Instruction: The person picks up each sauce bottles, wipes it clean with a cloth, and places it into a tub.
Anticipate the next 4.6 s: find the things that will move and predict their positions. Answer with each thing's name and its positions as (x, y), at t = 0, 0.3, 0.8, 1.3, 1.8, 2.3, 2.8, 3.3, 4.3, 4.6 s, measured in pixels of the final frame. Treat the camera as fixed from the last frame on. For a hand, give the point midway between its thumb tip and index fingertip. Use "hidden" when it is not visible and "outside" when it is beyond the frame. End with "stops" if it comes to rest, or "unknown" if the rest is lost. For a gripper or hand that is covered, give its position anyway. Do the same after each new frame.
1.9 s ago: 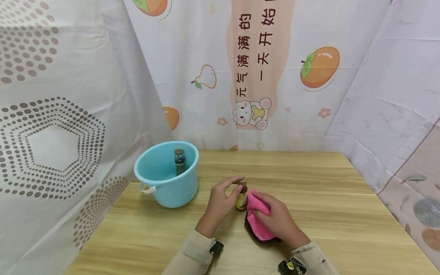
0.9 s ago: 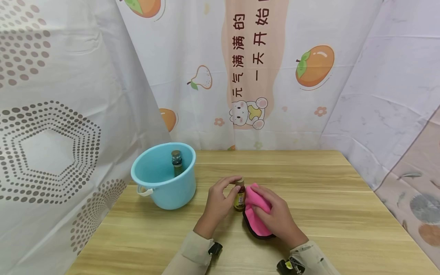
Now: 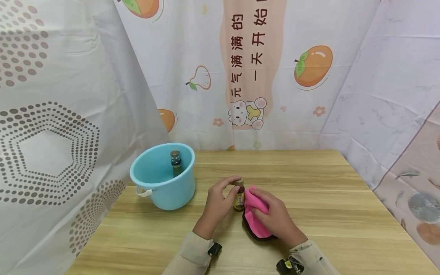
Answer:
small sauce bottle with yellow label: (239, 198) (239, 198) (238, 198) (238, 198) (238, 197) (237, 198) (236, 198) (233, 189) (191, 145) (177, 142)
left hand: (239, 183) (239, 184) (238, 184) (237, 183) (239, 183) (239, 184) (238, 185) (233, 173) (186, 124) (173, 123)

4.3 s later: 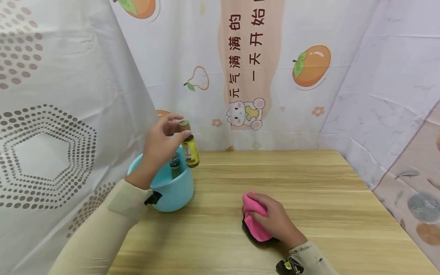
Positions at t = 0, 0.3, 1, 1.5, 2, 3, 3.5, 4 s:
small sauce bottle with yellow label: (189, 147) (175, 143) (170, 165) (167, 171) (168, 174) (169, 174) (163, 176) (163, 176)
pink cloth with black edge: (256, 218) (256, 219) (257, 219) (258, 219) (258, 219) (258, 218) (261, 214) (281, 209)
left hand: (184, 125) (171, 124) (165, 150) (162, 159) (164, 163) (165, 162) (165, 157) (174, 148)
right hand: (248, 205) (248, 205) (248, 205) (249, 206) (249, 205) (249, 205) (255, 200) (275, 194)

